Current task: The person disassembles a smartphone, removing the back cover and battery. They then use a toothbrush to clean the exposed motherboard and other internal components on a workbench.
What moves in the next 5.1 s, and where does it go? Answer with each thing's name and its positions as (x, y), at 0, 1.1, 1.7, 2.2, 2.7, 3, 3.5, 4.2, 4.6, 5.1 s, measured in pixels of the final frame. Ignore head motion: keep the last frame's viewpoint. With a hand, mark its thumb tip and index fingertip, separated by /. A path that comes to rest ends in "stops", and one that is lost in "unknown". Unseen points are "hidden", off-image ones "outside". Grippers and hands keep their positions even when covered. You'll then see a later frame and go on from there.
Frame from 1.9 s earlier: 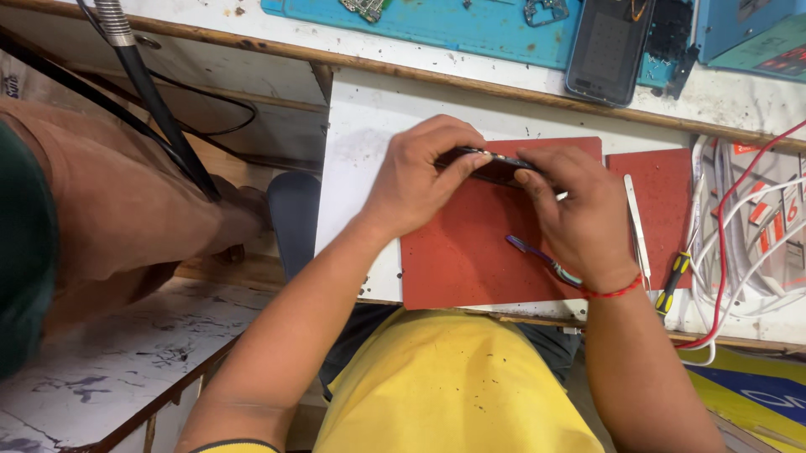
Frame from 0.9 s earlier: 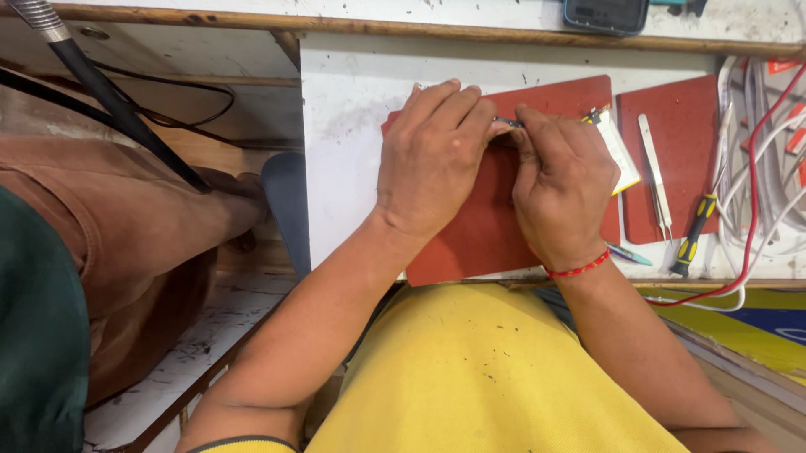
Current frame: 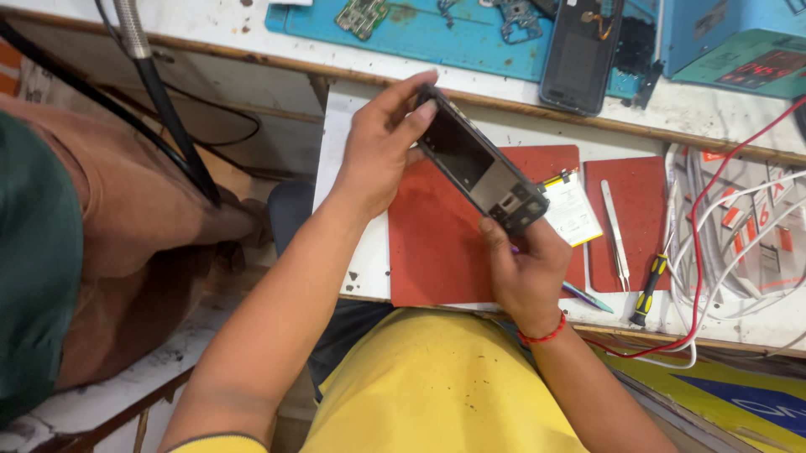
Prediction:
black and silver phone frame: (481, 161) (478, 146) (467, 173) (472, 171) (445, 168) (446, 162) (465, 183) (471, 191) (468, 185) (473, 182)
left hand: (430, 112)/(436, 86) (450, 186)/(461, 183) (446, 168)/(432, 141) (453, 163)/(435, 145) (431, 164)/(420, 149) (435, 152)/(421, 141) (447, 171)/(437, 150) (463, 188)/(459, 172) (462, 187)/(457, 168) (410, 169)/(408, 153)
right hand: (485, 220)/(496, 209) (474, 237)/(480, 212) (478, 177)/(499, 160) (477, 165)/(499, 158) (457, 171)/(474, 162) (458, 161)/(480, 165) (501, 192)/(509, 173) (479, 192)/(498, 188) (481, 189)/(497, 186) (509, 174)/(535, 134)

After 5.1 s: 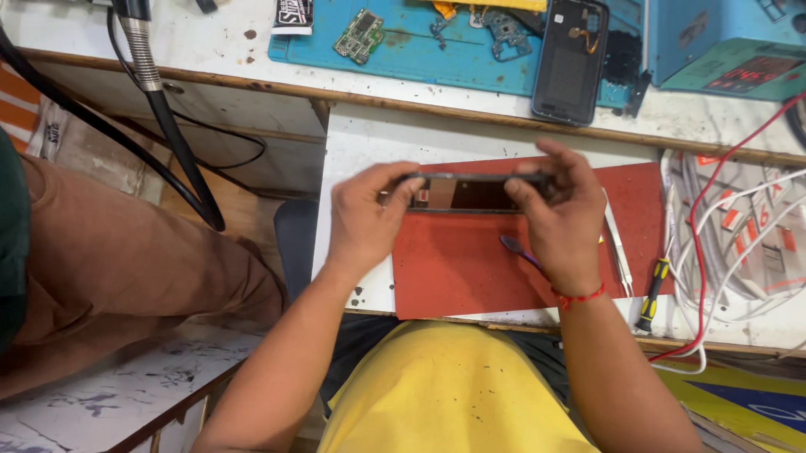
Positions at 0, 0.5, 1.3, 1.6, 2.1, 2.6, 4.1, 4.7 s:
black and silver phone frame: (479, 194) (460, 161) (464, 180) (458, 190) (455, 179) (456, 203) outside outside
left hand: (418, 184)/(415, 168) (389, 146)/(394, 138) (410, 125)/(422, 109) (419, 127)/(437, 127) (379, 125)/(399, 96) (425, 147)/(416, 119) (489, 219)/(481, 213) (491, 221)/(480, 219)
right hand: (513, 184)/(537, 146) (542, 165)/(537, 147) (480, 229)/(492, 198) (460, 251)/(479, 216) (506, 230)/(495, 208) (481, 240)/(448, 241) outside outside

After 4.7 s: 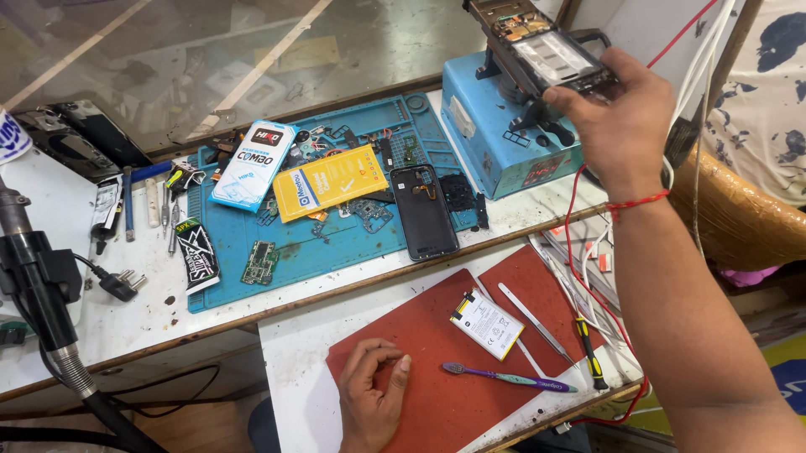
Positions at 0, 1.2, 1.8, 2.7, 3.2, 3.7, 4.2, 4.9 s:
purple and teal toothbrush: (509, 377) (509, 377) (509, 377) (509, 377) (527, 375) (528, 382) (526, 387) (469, 341)
green phone motherboard: (261, 263) (261, 263) (261, 263) (261, 263) (261, 263) (261, 263) (264, 256) (416, 350)
left hand: (407, 358)/(400, 359) (409, 361)/(401, 363) (412, 364)/(404, 366) (429, 368)/(412, 378) (381, 279)/(368, 274) (384, 232)/(366, 210) (282, 274)/(257, 261) (419, 381)/(384, 335)
right hand: (551, 96)/(602, 58) (546, 89)/(584, 55) (525, 314)/(522, 320) (466, 426)/(472, 412) (520, 381)/(528, 372) (506, 387)/(525, 382) (511, 387)/(519, 381) (473, 363)/(461, 324)

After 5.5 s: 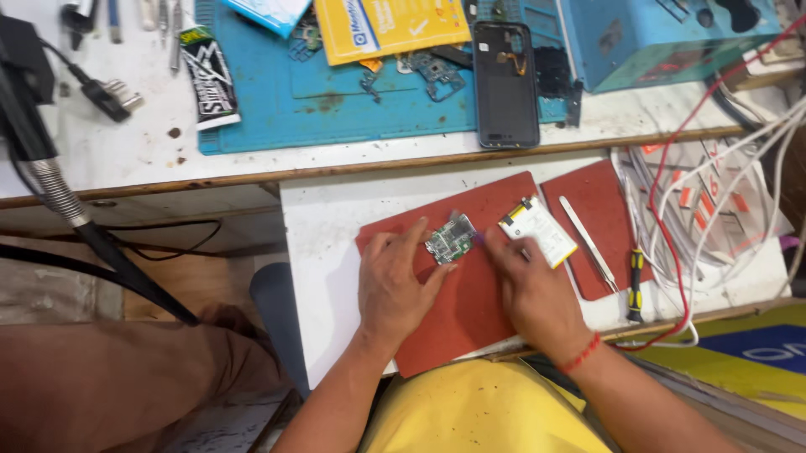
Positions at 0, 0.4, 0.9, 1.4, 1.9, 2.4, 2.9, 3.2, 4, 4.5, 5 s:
purple and teal toothbrush: (485, 242) (482, 240) (478, 239) (469, 255) (458, 258) (472, 251) (478, 236) (473, 235) (473, 241) (478, 230) (465, 249)
right hand: (506, 270)/(488, 233) (504, 284)/(472, 243) (504, 275)/(475, 236) (496, 291)/(463, 254) (494, 295)/(457, 257) (500, 287)/(464, 250) (512, 280)/(479, 234) (499, 275)/(466, 237) (500, 280)/(473, 243) (510, 276)/(479, 233) (494, 291)/(462, 250)

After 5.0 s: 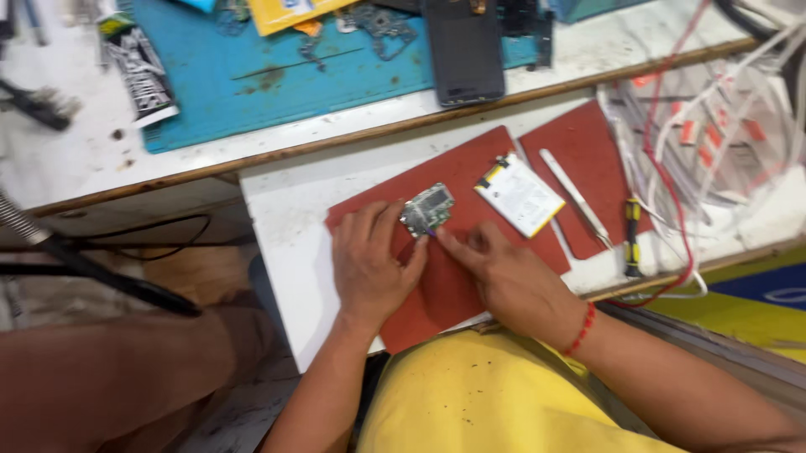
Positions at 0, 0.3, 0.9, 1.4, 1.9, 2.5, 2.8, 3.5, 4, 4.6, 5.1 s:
purple and teal toothbrush: (436, 232) (453, 222) (483, 219) (456, 182) (586, 169) (475, 158) (425, 240) (416, 230) (431, 226) (420, 229) (430, 230)
green phone motherboard: (427, 210) (427, 213) (424, 207) (424, 210) (531, 168) (403, 228) (403, 227) (400, 223) (397, 226) (394, 225) (388, 220)
white and yellow phone battery: (519, 195) (519, 195) (519, 195) (519, 195) (514, 204) (483, 198) (513, 190) stops
left hand: (421, 239)/(399, 204) (422, 243)/(399, 208) (340, 224)/(346, 248) (487, 345)/(491, 297) (356, 225)/(279, 177) (398, 299)/(387, 282) (416, 250)/(389, 211) (407, 248)/(373, 197) (416, 248)/(379, 229) (412, 248)/(373, 234) (408, 244)/(372, 222)
right hand: (480, 268)/(441, 229) (497, 262)/(462, 219) (475, 237)/(476, 212) (442, 227)/(444, 180) (530, 185)/(560, 186) (478, 171)/(466, 142) (474, 272)/(434, 235) (465, 258)/(416, 227) (473, 263)/(432, 228) (470, 260)/(423, 228) (473, 263)/(432, 231)

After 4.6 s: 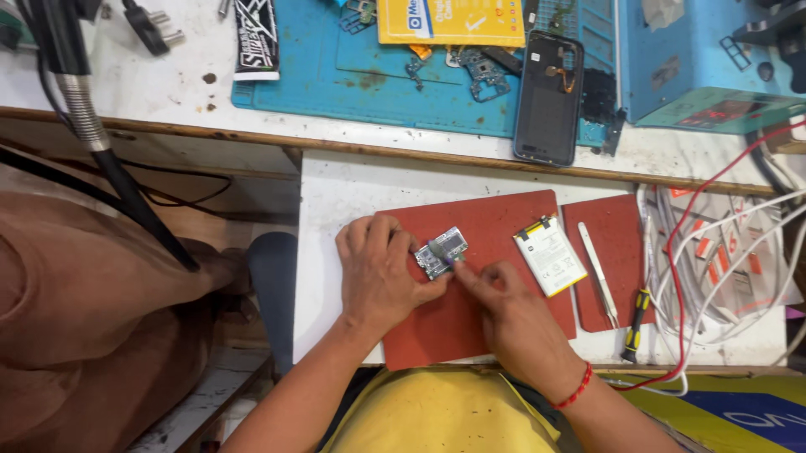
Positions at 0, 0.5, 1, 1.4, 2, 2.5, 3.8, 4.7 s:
purple and teal toothbrush: (453, 262) (464, 266) (455, 248) (434, 259) (469, 247) (473, 235) (450, 273) (448, 270)
left hand: (442, 278)/(412, 252) (441, 273)/(415, 241) (441, 279)/(415, 242) (436, 276)/(413, 242) (438, 278)/(420, 246) (440, 277)/(419, 232) (438, 279)/(424, 239) (438, 277)/(425, 244)
right hand: (492, 306)/(458, 262) (494, 310)/(467, 268) (488, 291)/(452, 254) (486, 304)/(447, 261) (496, 300)/(467, 254) (503, 286)/(475, 240) (478, 314)/(455, 277) (474, 305)/(455, 271)

